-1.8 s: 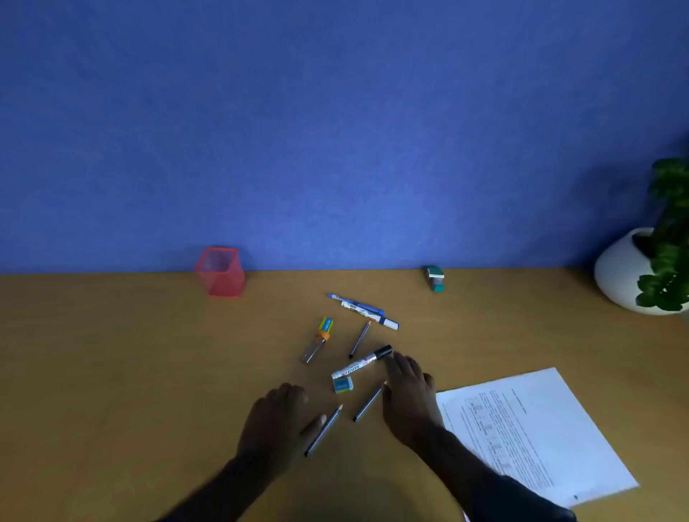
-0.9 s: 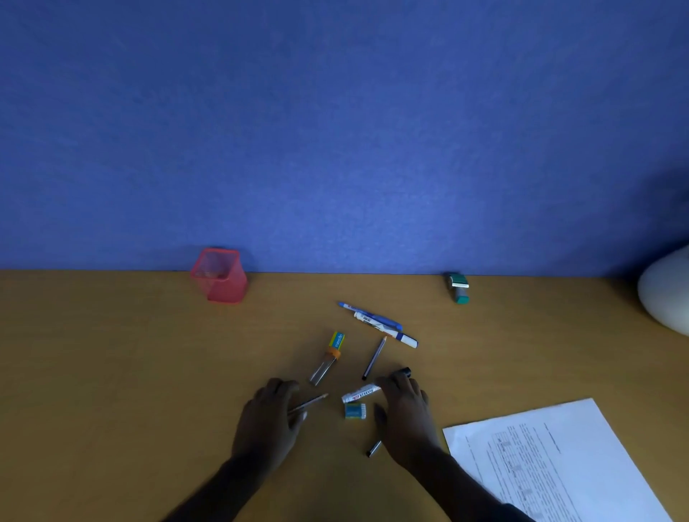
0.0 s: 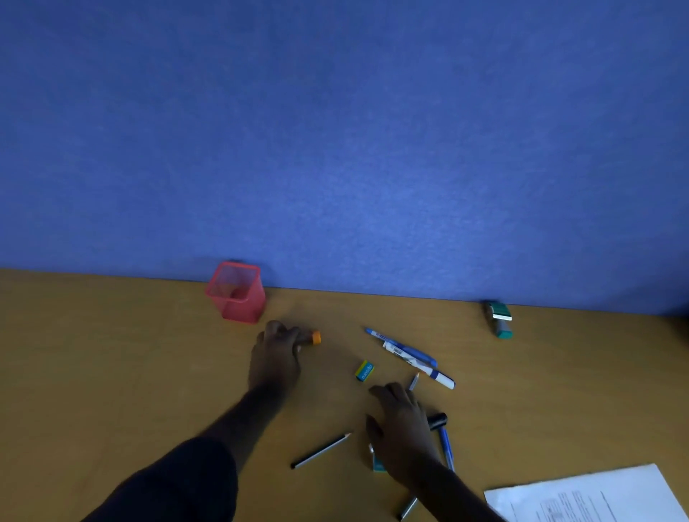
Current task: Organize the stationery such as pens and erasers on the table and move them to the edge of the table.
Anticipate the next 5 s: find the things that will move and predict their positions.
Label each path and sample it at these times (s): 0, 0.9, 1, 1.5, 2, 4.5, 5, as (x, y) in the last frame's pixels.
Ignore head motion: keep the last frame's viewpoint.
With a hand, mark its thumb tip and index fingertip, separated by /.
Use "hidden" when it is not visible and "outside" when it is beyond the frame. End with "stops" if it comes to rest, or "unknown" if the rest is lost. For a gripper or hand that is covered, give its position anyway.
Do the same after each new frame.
clear tube with orange cap: (305, 339) (310, 319) (310, 319) (320, 291) (320, 302) stops
yellow and blue eraser: (364, 370) (332, 373) (319, 365) (307, 314) stops
white eraser in teal sleeve: (378, 465) (378, 465) (378, 465) (378, 465) (378, 465) (335, 431) (334, 366)
white marker with black cap: (431, 424) (431, 424) (431, 424) (431, 424) (431, 424) (356, 362) (369, 334)
white marker with blue cap: (419, 365) (419, 365) (419, 365) (419, 365) (384, 364) (346, 322) (346, 322)
blue ballpoint pen: (401, 347) (401, 347) (401, 347) (401, 347) (371, 354) (324, 320) (324, 320)
blue ballpoint pen: (447, 449) (447, 449) (447, 449) (447, 449) (447, 449) (366, 366) (376, 360)
black and silver pencil: (321, 450) (321, 450) (321, 450) (321, 450) (321, 450) (332, 403) (331, 344)
black and silver pencil: (410, 506) (410, 506) (410, 506) (410, 506) (410, 506) (410, 506) (359, 440)
left hand: (293, 350)/(302, 337) (282, 391)/(262, 354) (280, 393)/(261, 354) (280, 393)/(261, 352) (281, 388)/(261, 352) (333, 454)/(342, 423) (323, 370)/(340, 356)
right hand: (366, 413)/(368, 381) (329, 378)/(328, 362) (314, 371)/(313, 357) (314, 323)/(318, 299) (400, 369)/(385, 350) (398, 355)/(404, 353) (361, 441)/(367, 416)

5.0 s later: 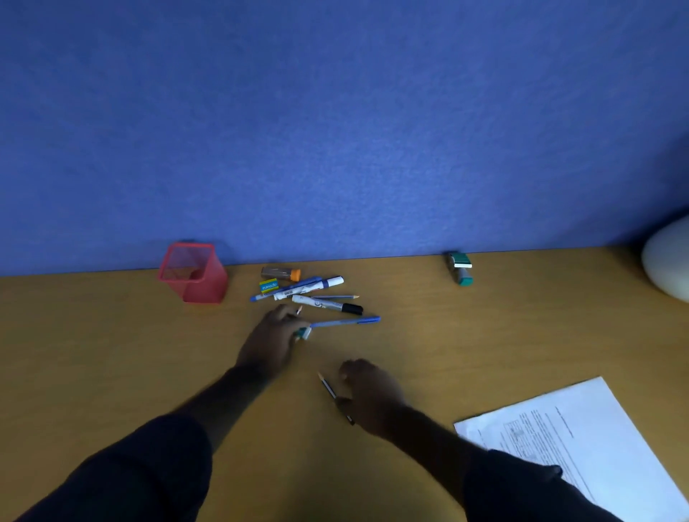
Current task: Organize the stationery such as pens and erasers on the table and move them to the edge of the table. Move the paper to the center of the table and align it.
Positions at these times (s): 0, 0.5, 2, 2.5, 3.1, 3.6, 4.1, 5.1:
white eraser in teal sleeve: (304, 333) (296, 325) (290, 294) stops
blue ballpoint pen: (344, 322) (327, 317) (337, 291) stops
black and silver pencil: (298, 312) (285, 319) (255, 297) stops
black and silver pencil: (335, 397) (334, 322) (328, 296) stops
printed sheet of paper: (576, 452) (576, 452) (576, 452) (546, 468) (529, 457) (464, 428) (412, 364) (370, 421)
left hand: (293, 338)/(309, 323) (297, 368)/(301, 353) (329, 405)/(319, 362) (423, 481)/(412, 430) (432, 486)/(413, 438) (414, 435)/(353, 379) (352, 374)/(361, 375) (314, 440)/(315, 430)
right hand: (337, 398)/(341, 375) (345, 315)/(334, 315) (460, 405)/(487, 384) (492, 443)/(475, 401) (474, 451)/(465, 406) (478, 389)/(476, 358) (501, 372)/(487, 333) (427, 445)/(436, 446)

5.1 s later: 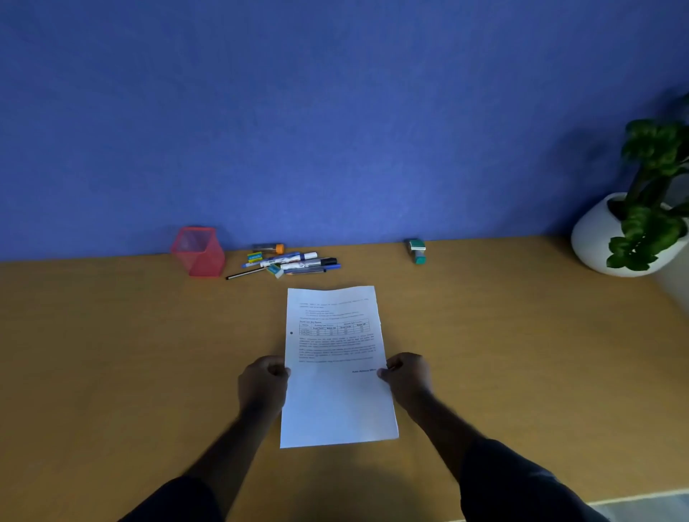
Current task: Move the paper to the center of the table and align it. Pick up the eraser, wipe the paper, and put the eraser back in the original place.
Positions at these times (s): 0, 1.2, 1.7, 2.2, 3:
small gray and teal stamp: (419, 257) (419, 257) (419, 257) (418, 253) (370, 341)
left hand: (287, 370)/(289, 363) (276, 335)/(267, 313) unknown
right hand: (379, 374)/(384, 373) (396, 334)/(398, 333) (408, 278)/(412, 271) (418, 253)/(428, 256) (370, 339)/(378, 339)

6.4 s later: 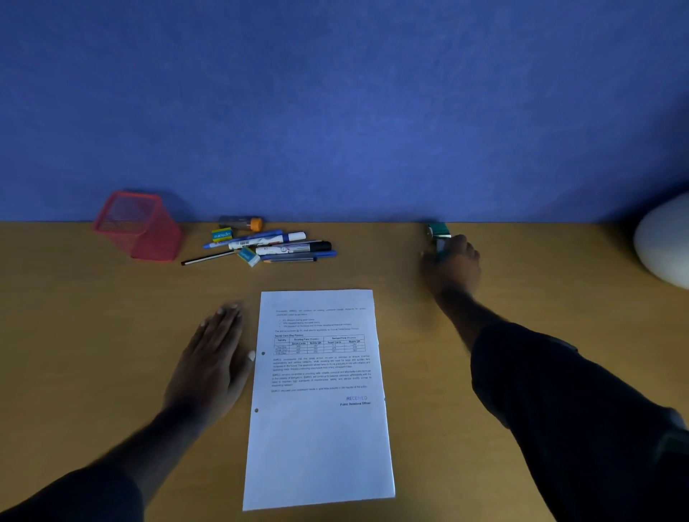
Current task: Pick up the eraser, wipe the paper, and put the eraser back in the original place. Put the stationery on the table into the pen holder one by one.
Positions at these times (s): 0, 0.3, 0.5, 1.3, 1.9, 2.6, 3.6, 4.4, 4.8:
white marker with black cap: (293, 249) (293, 249) (293, 249) (293, 249) (287, 249) (291, 252) (145, 208) (138, 219) (138, 219)
printed sheet of paper: (319, 391) (319, 391) (321, 389) (327, 389) (330, 376) stops

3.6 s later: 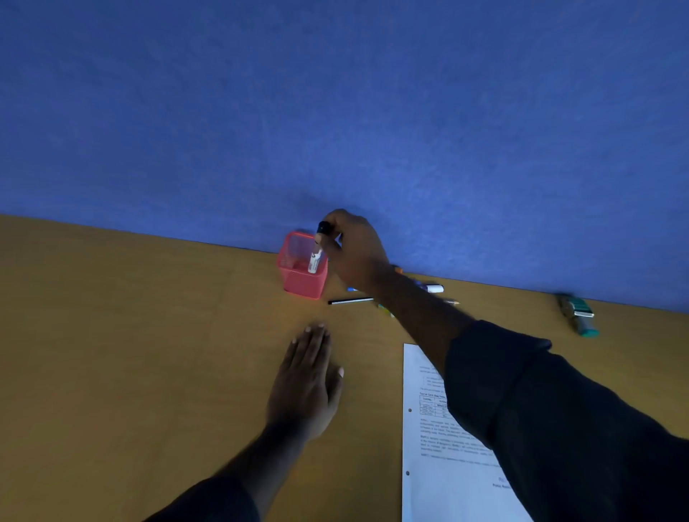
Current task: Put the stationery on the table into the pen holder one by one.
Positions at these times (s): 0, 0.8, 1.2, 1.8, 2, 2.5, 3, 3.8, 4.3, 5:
white marker with black cap: (318, 250) (301, 257) stops
white marker with blue cap: (427, 288) (404, 291) (401, 295) (370, 226) (340, 227) (319, 251) stops
right hand: (322, 237)/(326, 234) (436, 298)/(428, 284) (429, 299)/(426, 287) (385, 210)/(394, 201) (349, 212)/(355, 206) (342, 227)/(344, 222) (393, 321)/(396, 303) (378, 302)/(382, 287) (323, 244)/(321, 233) (376, 265)/(371, 264)

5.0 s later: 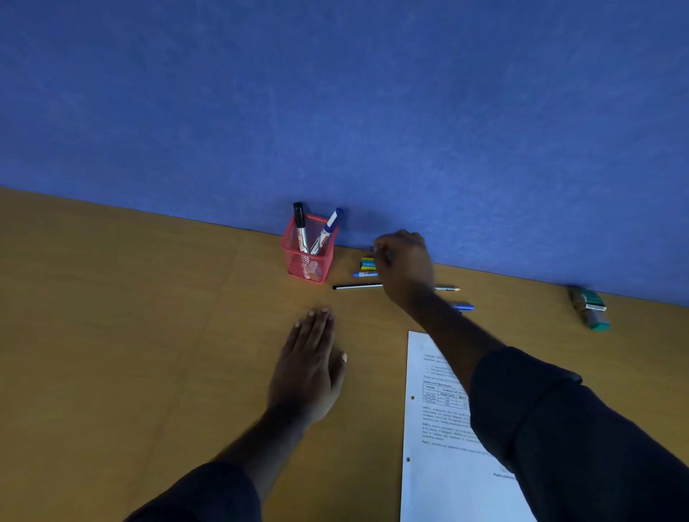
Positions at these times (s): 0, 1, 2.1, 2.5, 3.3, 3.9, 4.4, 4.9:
clear tube with orange cap: (397, 256) (397, 256) (397, 256) (397, 256) (383, 261) (366, 205) (321, 236) (320, 242)
yellow and blue eraser: (368, 264) (372, 262) (325, 235) hidden hidden hidden hidden hidden
right hand: (383, 250)/(378, 250) (364, 266)/(369, 253) (317, 243)/(319, 236) (335, 237)/(333, 233) (393, 267)/(398, 254) (372, 206)/(387, 190) (321, 237)/(320, 229) (381, 245)/(378, 244)

